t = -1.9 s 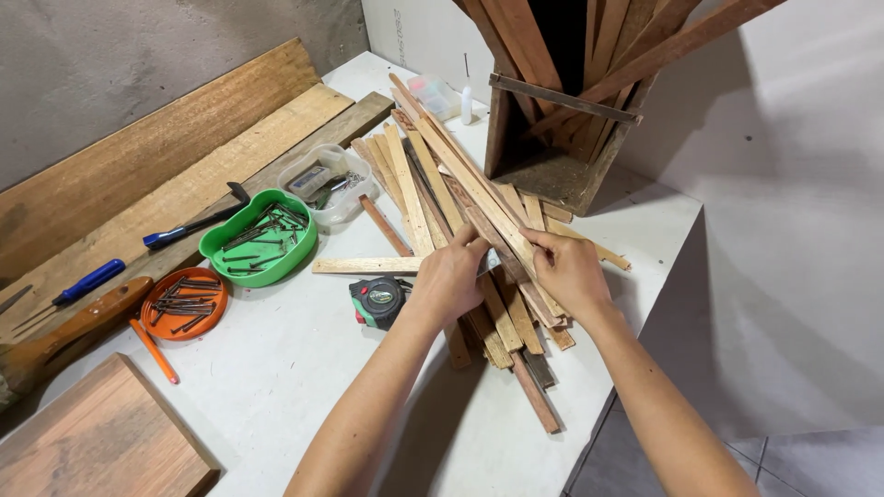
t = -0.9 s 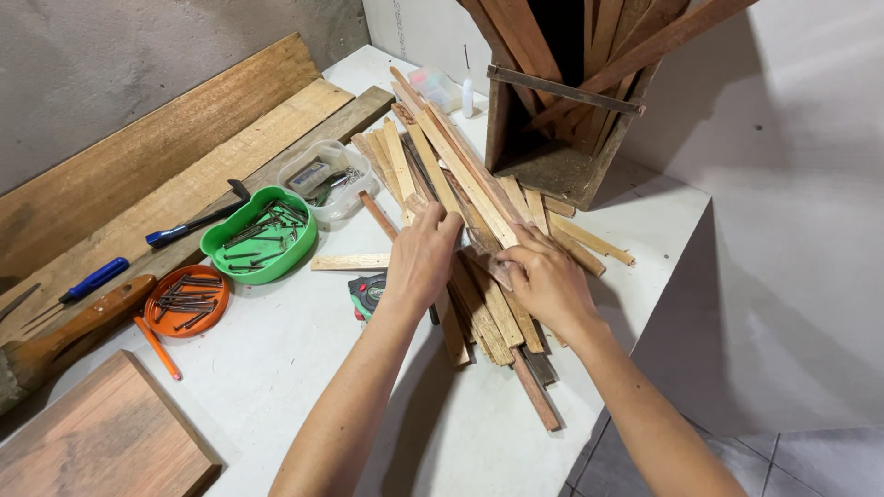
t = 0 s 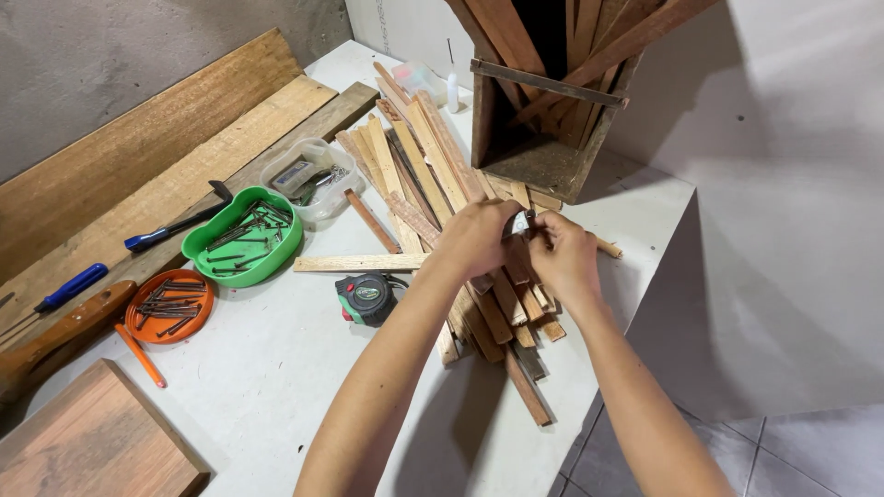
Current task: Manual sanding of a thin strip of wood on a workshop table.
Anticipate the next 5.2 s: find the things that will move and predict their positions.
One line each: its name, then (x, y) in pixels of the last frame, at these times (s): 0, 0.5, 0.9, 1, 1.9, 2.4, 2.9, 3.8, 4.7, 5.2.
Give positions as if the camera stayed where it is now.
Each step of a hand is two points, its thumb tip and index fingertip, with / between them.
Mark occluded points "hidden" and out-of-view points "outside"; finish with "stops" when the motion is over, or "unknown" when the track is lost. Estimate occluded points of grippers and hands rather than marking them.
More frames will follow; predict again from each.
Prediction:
short thin speckled wood strip: hidden hidden (482, 237) (465, 263) (285, 445) (270, 481) (270, 453) (280, 438) stops
folded sandpaper with printed white backing: (517, 224) (515, 240) (492, 233) (463, 239) (256, 479) outside (225, 496) (251, 471) (297, 410) (296, 409)
left hand: (501, 243)/(510, 225) (497, 251)/(506, 237) (486, 252)/(491, 199) (449, 249)/(457, 215) (241, 484)/(235, 486) outside outside/(214, 460) (252, 496)/(246, 462) (304, 439)/(295, 405) (303, 435)/(295, 406)
right hand: (539, 239)/(531, 225) (541, 250)/(546, 216) (518, 221)/(507, 207) (488, 232)/(474, 217) (299, 447)/(265, 443) (295, 491)/(273, 481) (291, 448)/(264, 447) (321, 401)/(304, 391) (322, 389)/(304, 386) (324, 388)/(310, 383)

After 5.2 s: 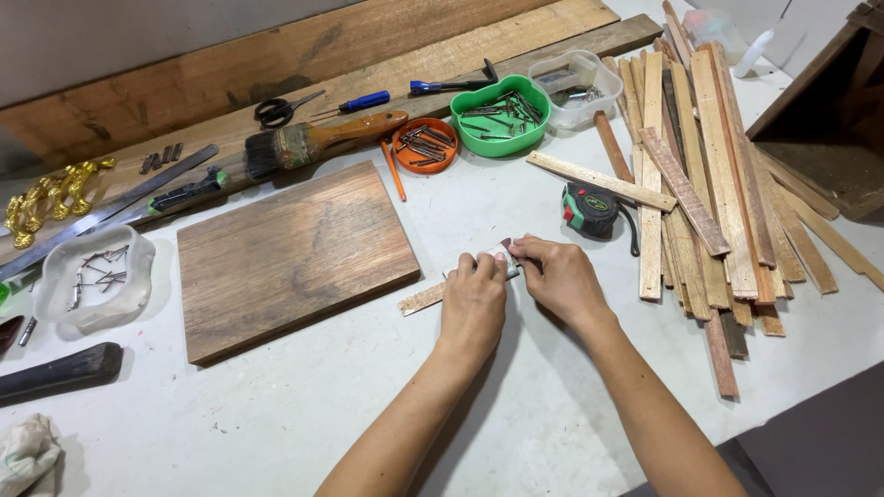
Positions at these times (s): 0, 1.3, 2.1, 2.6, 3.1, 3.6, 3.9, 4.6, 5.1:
folded sandpaper with printed white backing: (493, 262) (444, 283) (423, 293) (450, 285) (493, 263) (517, 250) (487, 266) (527, 249) (502, 270)
left hand: (489, 285)/(492, 260) (440, 303)/(449, 283) (420, 307)/(427, 284) (448, 310)/(442, 285) (403, 311)/(415, 307) (415, 305)/(422, 304) (423, 307)/(431, 295) (430, 301)/(434, 284) (424, 300)/(433, 293)
right hand: (524, 258)/(513, 248) (517, 264)/(514, 255) (511, 266)/(507, 256) (475, 292)/(460, 261) (472, 300)/(472, 267) (493, 284)/(492, 250) (467, 299)/(463, 265) (502, 277)/(508, 239) (477, 300)/(475, 265)

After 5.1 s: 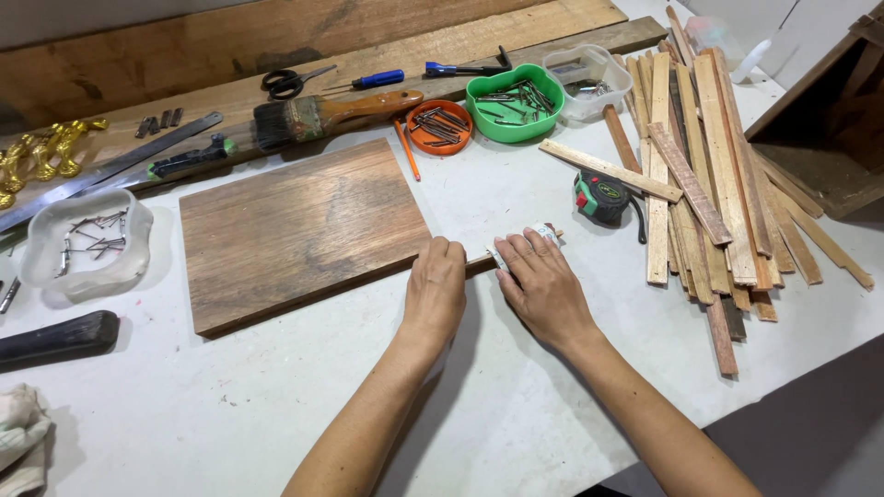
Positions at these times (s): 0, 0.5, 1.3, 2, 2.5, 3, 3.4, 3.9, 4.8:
short thin speckled wood strip: (490, 261) (384, 288) (299, 325) (309, 326) (302, 320) (294, 305) (306, 300) (300, 305) (296, 313)
folded sandpaper with printed white backing: (525, 244) (412, 280) (328, 309) (365, 293) (327, 311) (322, 295) (341, 281) (310, 301) (304, 310)
left hand: (444, 274)/(454, 266) (343, 320)/(357, 305) (278, 358)/(276, 330) (270, 361)/(280, 333) (264, 359)/(274, 334) (261, 334)/(270, 320) (263, 333)/(273, 308) (264, 345)/(261, 318) (260, 360)/(249, 326)
right hand: (498, 274)/(498, 240) (384, 321)/(379, 282) (303, 355)/(293, 317) (340, 330)/(333, 294) (306, 356)/(296, 310) (303, 333)/(294, 292) (318, 319)/(311, 280) (283, 349)/(278, 309) (273, 357)/(270, 316)

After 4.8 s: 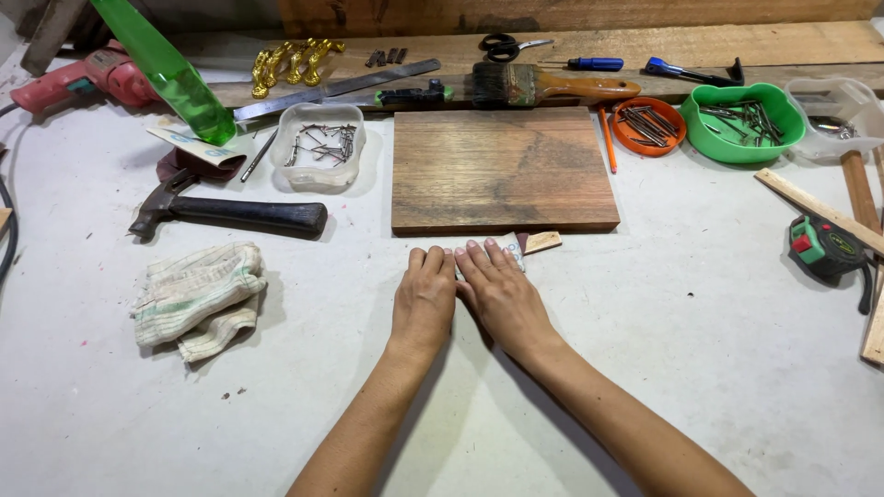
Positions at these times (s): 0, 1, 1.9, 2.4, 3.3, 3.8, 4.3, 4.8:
short thin speckled wood strip: (488, 255) (484, 255) (481, 258) (478, 265) (466, 254) (332, 279) (283, 295) (280, 299)
folded sandpaper with printed white backing: (495, 255) (492, 255) (518, 250) (529, 250) (476, 250) (341, 270) (289, 289) (264, 303)
left hand: (443, 286)/(446, 253) (437, 284)/(443, 256) (428, 282)/(441, 271) (427, 269)/(437, 274) (422, 270)/(430, 270) (289, 301)/(294, 296) (246, 320)/(242, 315) (277, 328)/(253, 310)
right hand: (457, 287)/(461, 251) (457, 284)/(459, 248) (490, 272)/(491, 242) (502, 273)/(500, 242) (465, 280)/(444, 247) (330, 313)/(302, 276) (284, 315)/(272, 284) (304, 294)/(297, 251)

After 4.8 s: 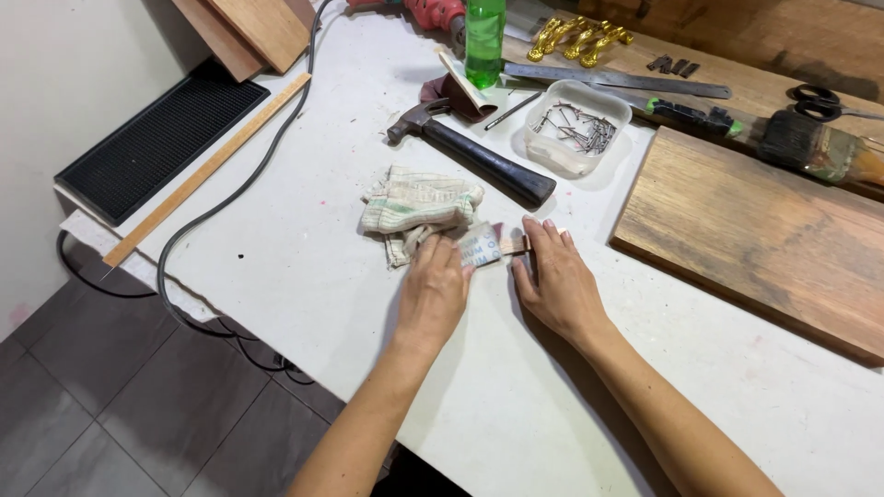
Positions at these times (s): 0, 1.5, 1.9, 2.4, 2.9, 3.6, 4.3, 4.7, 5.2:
folded sandpaper with printed white backing: (472, 247) (424, 261) (461, 257) (419, 269) (422, 276) (460, 264) (424, 283) (469, 256) (477, 257)
left hand: (473, 274)/(461, 248) (447, 268)/(456, 249) (477, 263)/(485, 245) (440, 277)/(444, 250) (439, 285)/(454, 261) (474, 276)/(486, 249) (442, 292)/(447, 267) (480, 276)/(488, 254) (488, 278)/(494, 252)
right hand: (516, 259)/(530, 218) (521, 253)/(508, 235) (517, 257)/(510, 240) (524, 251)/(513, 244) (535, 252)/(518, 251) (522, 257)/(514, 250) (519, 262)/(506, 257) stops

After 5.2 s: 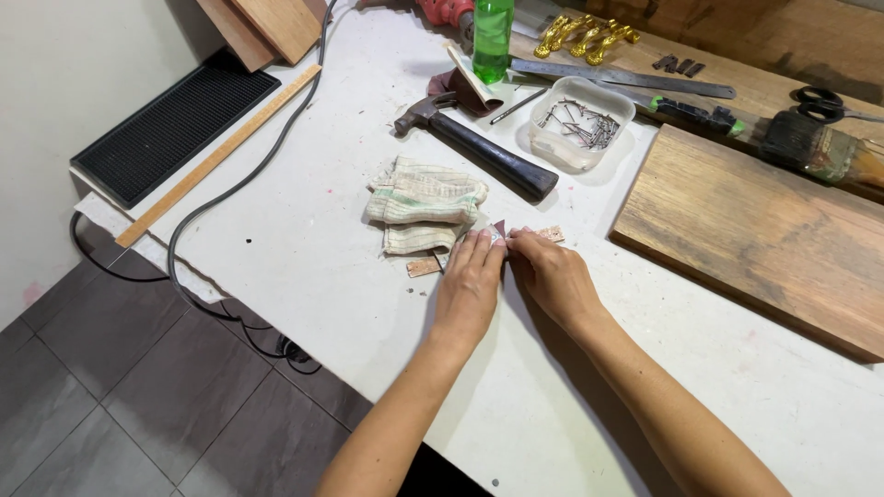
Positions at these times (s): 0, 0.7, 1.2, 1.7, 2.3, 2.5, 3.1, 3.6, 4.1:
folded sandpaper with printed white backing: (478, 244) (445, 261) (456, 253) (481, 246) (488, 242) (480, 247) (499, 240) (537, 226) (559, 231)
left hand: (488, 264)/(495, 239) (463, 274)/(472, 250) (472, 269)/(482, 245) (490, 267)/(498, 243) (492, 262)/(503, 241) (480, 271)/(476, 237) (446, 273)/(447, 268) (442, 275)/(449, 266) (448, 273)/(455, 247)
right hand: (515, 254)/(510, 246) (518, 251)/(513, 247) (515, 253)/(512, 247) (519, 254)/(511, 242) (522, 259)/(512, 239) (491, 282)/(482, 232) (490, 264)/(497, 234) (506, 253)/(508, 219) (518, 256)/(532, 224)

